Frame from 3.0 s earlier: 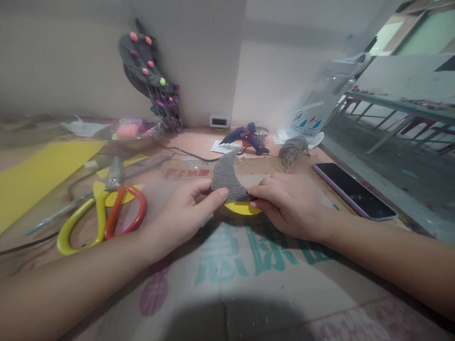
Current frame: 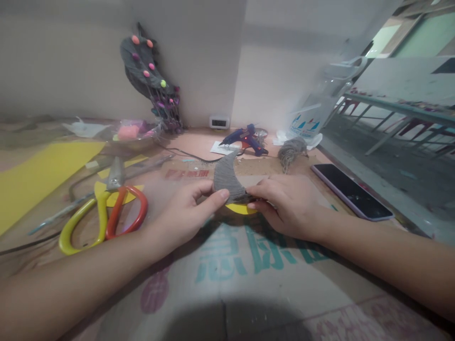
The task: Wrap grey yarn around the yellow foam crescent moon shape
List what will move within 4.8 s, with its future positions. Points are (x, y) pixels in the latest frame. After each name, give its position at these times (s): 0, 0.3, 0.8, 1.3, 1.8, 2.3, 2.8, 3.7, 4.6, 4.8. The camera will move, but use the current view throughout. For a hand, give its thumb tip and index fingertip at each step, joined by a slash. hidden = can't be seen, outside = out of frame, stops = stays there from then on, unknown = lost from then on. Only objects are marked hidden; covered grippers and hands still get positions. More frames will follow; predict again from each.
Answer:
small dark metal snips: (252, 200) (253, 200) (252, 200) (250, 200) (249, 202) (253, 200) (247, 203) (258, 197) (270, 195) (271, 193)
left hand: (232, 191)/(233, 200) (233, 192)/(234, 202) (233, 193)/(236, 202) (232, 192)/(233, 203) (234, 195)/(239, 202) (233, 190)/(236, 201) (235, 194)/(238, 201) (230, 188)/(237, 196) (231, 188)/(230, 197) (226, 190)/(226, 207)
right hand: (252, 200)/(248, 195) (253, 200)/(249, 198) (253, 200)/(250, 198) (251, 202)/(248, 199) (251, 202)/(251, 204) (253, 202)/(249, 198) (249, 205)/(247, 202) (254, 199)/(249, 186) (254, 193)/(255, 201) (254, 192)/(255, 199)

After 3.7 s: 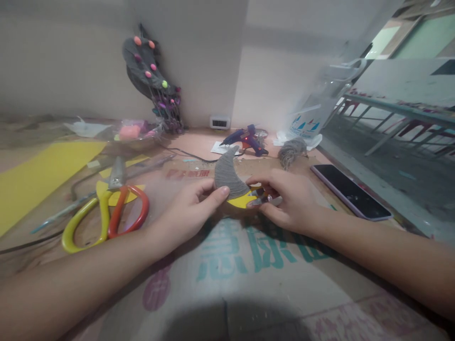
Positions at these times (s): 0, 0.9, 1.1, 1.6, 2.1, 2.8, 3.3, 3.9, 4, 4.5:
small dark metal snips: (259, 197) (271, 195) (271, 193) (271, 192) (274, 195) (257, 198) (253, 195) stops
left hand: (231, 188)/(237, 195) (232, 188)/(231, 196) (227, 190)/(227, 207) (234, 195)/(235, 201) (235, 195)/(234, 204) (228, 185)/(222, 207) stops
right hand: (255, 198)/(250, 186) (255, 193)/(255, 200) (254, 192)/(256, 199) (252, 191)/(255, 199) (253, 194)/(258, 203) (256, 205)/(249, 193) (256, 197)/(250, 195) stops

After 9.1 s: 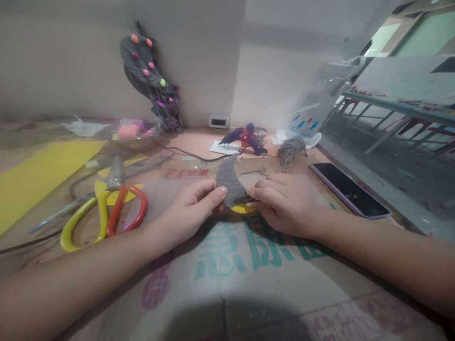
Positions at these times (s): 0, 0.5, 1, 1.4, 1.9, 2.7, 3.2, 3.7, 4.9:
right hand: (255, 197)/(251, 199) (253, 200)/(250, 199) (253, 200)/(251, 201) (252, 200)/(249, 197) (254, 199)/(251, 199) (253, 200)/(249, 197) (252, 198)/(248, 203) (251, 202)/(245, 198) (248, 204)/(245, 200)

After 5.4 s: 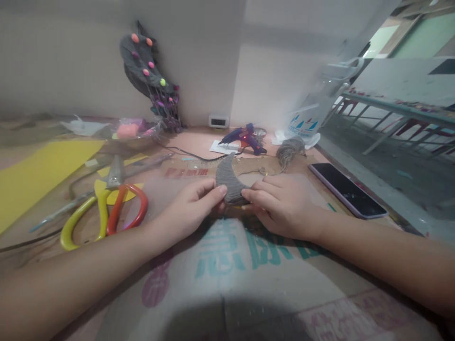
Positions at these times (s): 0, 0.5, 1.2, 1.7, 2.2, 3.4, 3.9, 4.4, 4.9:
small dark metal snips: (246, 202) (246, 200) (245, 201) (254, 194) (259, 195) (270, 190) (269, 191) (270, 197) (272, 197)
left hand: (230, 188)/(224, 208) (229, 187)/(223, 207) (229, 188)/(222, 207) (228, 185)/(222, 203) (228, 181)/(226, 193) (239, 203)/(236, 204) (238, 201)/(235, 210) (227, 189)/(222, 207) (228, 190)/(226, 208)
right hand: (250, 202)/(247, 201) (251, 199)/(247, 200) (247, 201)/(246, 201) (250, 197)/(247, 189) (242, 194)/(244, 199) (246, 187)/(256, 202) (246, 187)/(256, 204) (247, 193)/(253, 204) (250, 194)/(254, 205)

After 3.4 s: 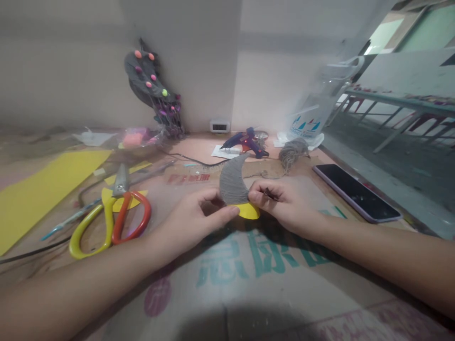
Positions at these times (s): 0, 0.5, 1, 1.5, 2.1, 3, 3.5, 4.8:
small dark metal snips: (271, 195) (270, 195) (272, 202) (273, 202) (251, 200) (248, 201) stops
left hand: (240, 208)/(237, 210) (238, 207)/(236, 216) (228, 195)/(223, 213) (228, 196)/(227, 215) (228, 192)/(225, 210) (228, 194)/(220, 211) (228, 196)/(227, 210) (232, 197)/(224, 215)
right hand: (246, 192)/(257, 207) (246, 192)/(258, 209) (248, 199)/(255, 210) (251, 199)/(256, 210) (256, 204)/(247, 199) (257, 200)/(249, 198) (256, 201)/(249, 203) (256, 206)/(248, 200)

